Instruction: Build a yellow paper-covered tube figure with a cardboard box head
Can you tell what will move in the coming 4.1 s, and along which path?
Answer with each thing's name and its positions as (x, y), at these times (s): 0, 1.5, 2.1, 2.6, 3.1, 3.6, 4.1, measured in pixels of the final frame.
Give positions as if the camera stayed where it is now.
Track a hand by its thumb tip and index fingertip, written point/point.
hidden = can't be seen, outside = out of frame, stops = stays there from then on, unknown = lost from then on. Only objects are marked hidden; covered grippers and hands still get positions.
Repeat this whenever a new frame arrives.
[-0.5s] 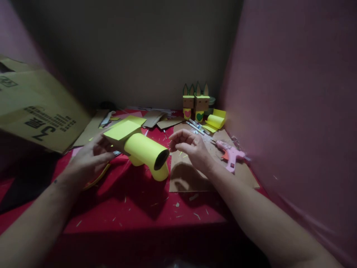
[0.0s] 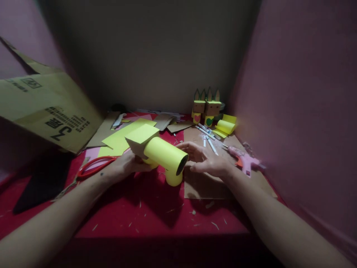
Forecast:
yellow tube figure with cardboard box head: (160, 151) (168, 154) stops
right hand: (190, 171)/(177, 150) (169, 186)/(168, 171) (169, 182)/(168, 172) (167, 183)/(167, 171) (169, 186)/(170, 173) stops

